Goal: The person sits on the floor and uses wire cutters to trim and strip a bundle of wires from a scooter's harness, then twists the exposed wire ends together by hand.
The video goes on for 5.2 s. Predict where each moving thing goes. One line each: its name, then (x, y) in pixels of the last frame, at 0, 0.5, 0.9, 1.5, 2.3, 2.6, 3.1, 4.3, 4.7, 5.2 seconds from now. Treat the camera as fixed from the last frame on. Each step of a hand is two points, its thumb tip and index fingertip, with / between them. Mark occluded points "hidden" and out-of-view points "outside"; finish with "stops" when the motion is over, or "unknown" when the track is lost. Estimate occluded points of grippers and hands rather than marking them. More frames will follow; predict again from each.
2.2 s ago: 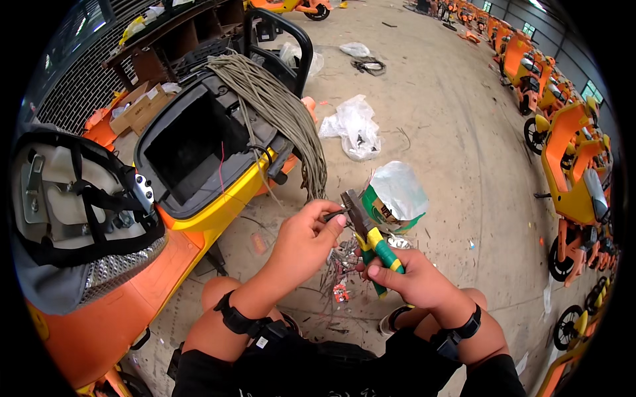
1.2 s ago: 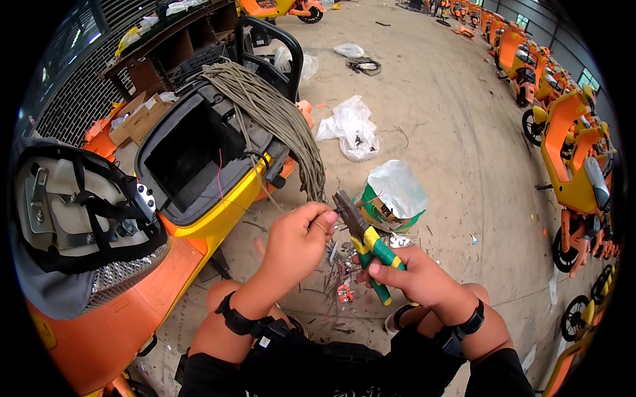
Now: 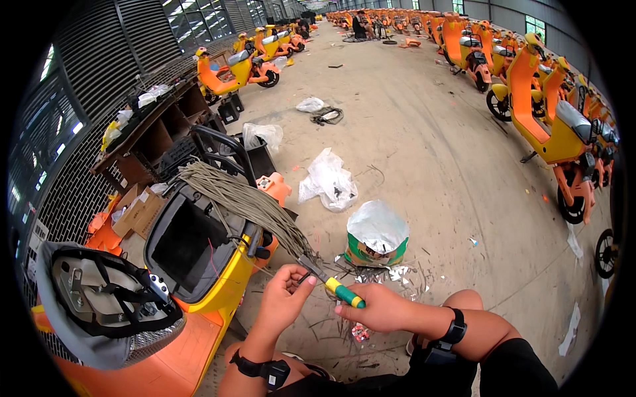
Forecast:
left hand: (313, 278)/(307, 276) (299, 277)/(306, 288) (315, 279)/(308, 277) (306, 275)/(317, 284) (301, 278)/(308, 293) (300, 276)/(307, 295) (313, 278)/(316, 283) (301, 274)/(314, 290) (302, 276)/(313, 293) (317, 279)/(314, 279)
right hand: (335, 311)/(350, 309) (345, 312)/(349, 299) (345, 308)/(361, 310) (343, 310)/(354, 305) (346, 311)/(345, 295) (345, 313)/(347, 301) (346, 309)/(352, 299) (350, 314)/(348, 315) (351, 317)/(348, 321) (348, 310)/(351, 308)

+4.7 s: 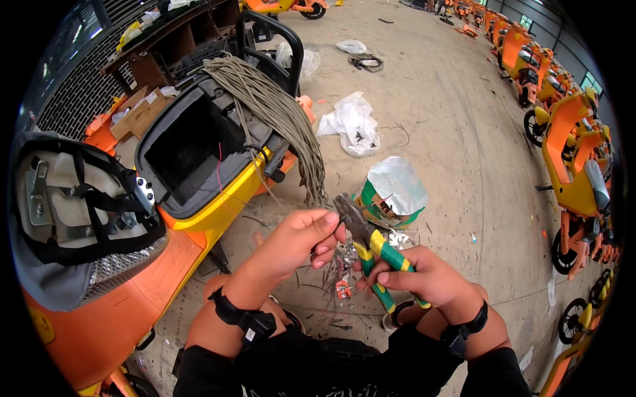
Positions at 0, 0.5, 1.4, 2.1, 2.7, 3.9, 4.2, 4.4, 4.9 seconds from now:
green and yellow pliers: (372, 244) (371, 236) (366, 249) (358, 239) (366, 232) (374, 232) stops
short black cable with thin inner wires: (339, 222) (339, 221) (339, 233) (343, 219) (341, 219) (337, 218) (344, 216) (343, 216) (337, 209)
left hand: (335, 214)/(340, 239) (348, 223)/(341, 221) (328, 231)/(338, 244) (336, 223)/(335, 234) (347, 223)/(337, 218) (349, 221)/(343, 216) (342, 212)/(350, 237) (343, 212)/(350, 236) (336, 212)/(343, 226)
right hand: (378, 280)/(371, 283) (371, 269)/(373, 267) (370, 274)/(373, 264) (364, 269)/(368, 254) (369, 261)/(376, 257) (373, 267)/(374, 264) (372, 272)/(371, 268) (372, 272)/(368, 268) (373, 270)/(372, 260)

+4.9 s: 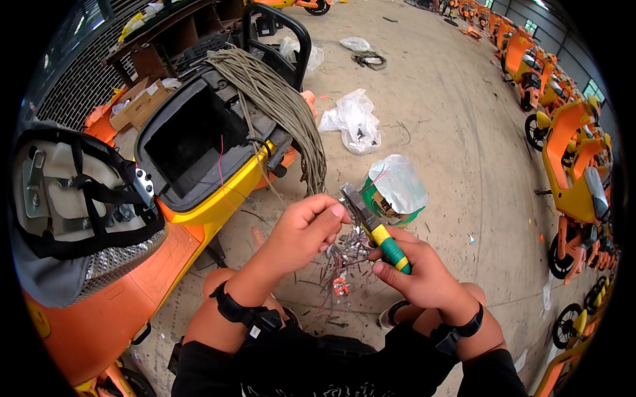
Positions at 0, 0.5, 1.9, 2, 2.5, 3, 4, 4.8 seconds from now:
green and yellow pliers: (378, 233) (382, 240) (364, 244) (365, 242) (367, 236) (366, 238) (360, 240) (360, 233)
short black cable with thin inner wires: (341, 205) (334, 210) (333, 220) (329, 225) (328, 214) (326, 214) (317, 221) (321, 208)
left hand: (340, 208)/(346, 223) (344, 216)/(340, 206) (341, 228)/(339, 237) (348, 229)/(339, 234) (354, 230)/(324, 230) (350, 227)/(319, 229) (346, 234)/(323, 230) (351, 232)/(318, 222)
right hand: (375, 268)/(374, 258) (381, 272)/(375, 265) (371, 280)/(375, 271) (369, 278)/(375, 270) (371, 274)/(370, 271) (373, 276)/(371, 272) (368, 273)/(373, 264) (364, 267)/(366, 266)

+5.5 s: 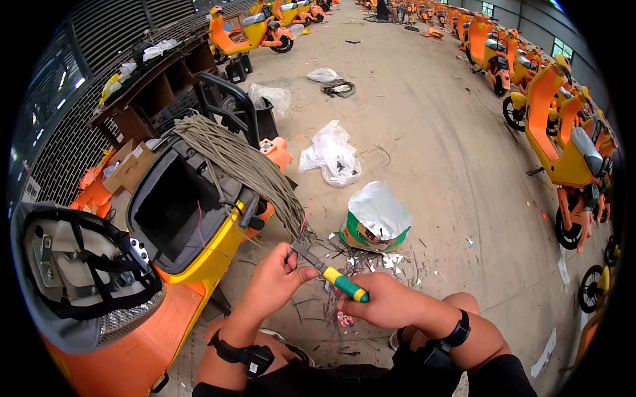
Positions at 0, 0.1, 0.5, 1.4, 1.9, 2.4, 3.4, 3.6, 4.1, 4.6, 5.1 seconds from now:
green and yellow pliers: (331, 275) (330, 277) (331, 274) (338, 256) (337, 251) (335, 243) (343, 255) (345, 255) (343, 258) (338, 253) (350, 229)
short black cable with thin inner wires: (291, 254) (291, 253) (294, 249) (302, 236) (309, 231) (306, 226) (306, 241) (309, 240) (304, 242) (303, 237) (302, 233)
left hand: (317, 271)/(288, 269) (317, 270)/(287, 270) (316, 264)/(290, 268) (327, 245)/(297, 256) (330, 239)/(304, 251) (327, 235)/(303, 248) (332, 254)/(312, 253) (337, 258)/(311, 252) (335, 258)/(303, 256) (328, 250)/(303, 247) (330, 233)/(304, 244)
right hand: (338, 306)/(348, 307) (338, 307)/(352, 308) (337, 305)/(348, 303) (337, 285)/(350, 292) (333, 277)/(342, 286) (333, 269)/(342, 277) (350, 285)/(361, 287) (351, 286)/(361, 288) (352, 291)/(359, 290) (342, 285)/(351, 288) (341, 258)/(344, 266)

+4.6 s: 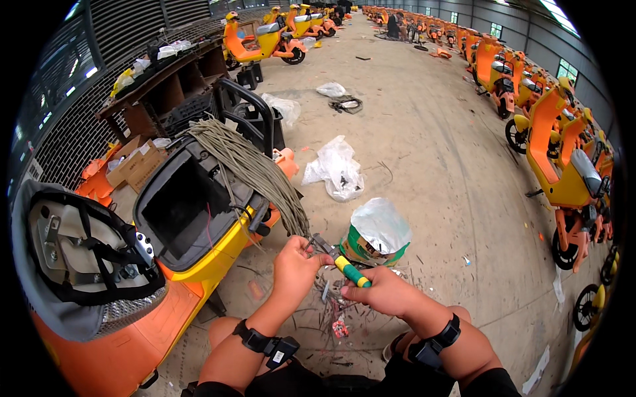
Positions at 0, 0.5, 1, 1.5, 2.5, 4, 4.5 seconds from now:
green and yellow pliers: (341, 262) (353, 241) (351, 259) (369, 247) (368, 236) (384, 228) (372, 229)
short black cable with thin inner wires: (308, 245) (308, 241) (308, 237) (313, 255) (348, 262) (342, 260) (351, 264)
left hand: (332, 259)/(308, 255) (334, 244)/(308, 252) (313, 232)/(314, 241) (323, 255)/(316, 247) (346, 276)/(353, 261) (336, 261)/(339, 259) (344, 268)/(347, 266)
right hand: (344, 293)/(352, 296) (343, 267)/(346, 275) (348, 287)/(357, 289) (362, 265)/(359, 266) (354, 255)/(355, 256) (367, 240)/(365, 239) (355, 251)/(357, 245)

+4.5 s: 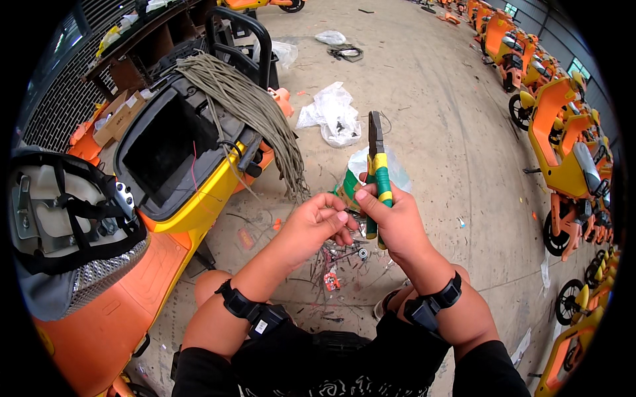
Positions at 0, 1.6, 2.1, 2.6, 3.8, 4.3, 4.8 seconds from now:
green and yellow pliers: (378, 171) (349, 202) (350, 203) (351, 202) (346, 207) (346, 209) (344, 213)
short black cable with thin inner wires: (352, 209) (303, 177) (308, 178) (319, 189) (316, 186) (304, 200) (306, 198)
left hand: (344, 213)/(347, 212) (296, 176)/(298, 189) (301, 177)/(305, 191) (313, 181)/(322, 190) (310, 180)/(320, 186) (321, 196)/(322, 195) (319, 196)/(320, 201)
right hand: (358, 194)/(359, 189) (342, 239)/(339, 240) (344, 239)/(343, 242) (343, 238)/(346, 242) (340, 240)/(346, 237) (343, 241)/(350, 234) (343, 245)/(350, 238)

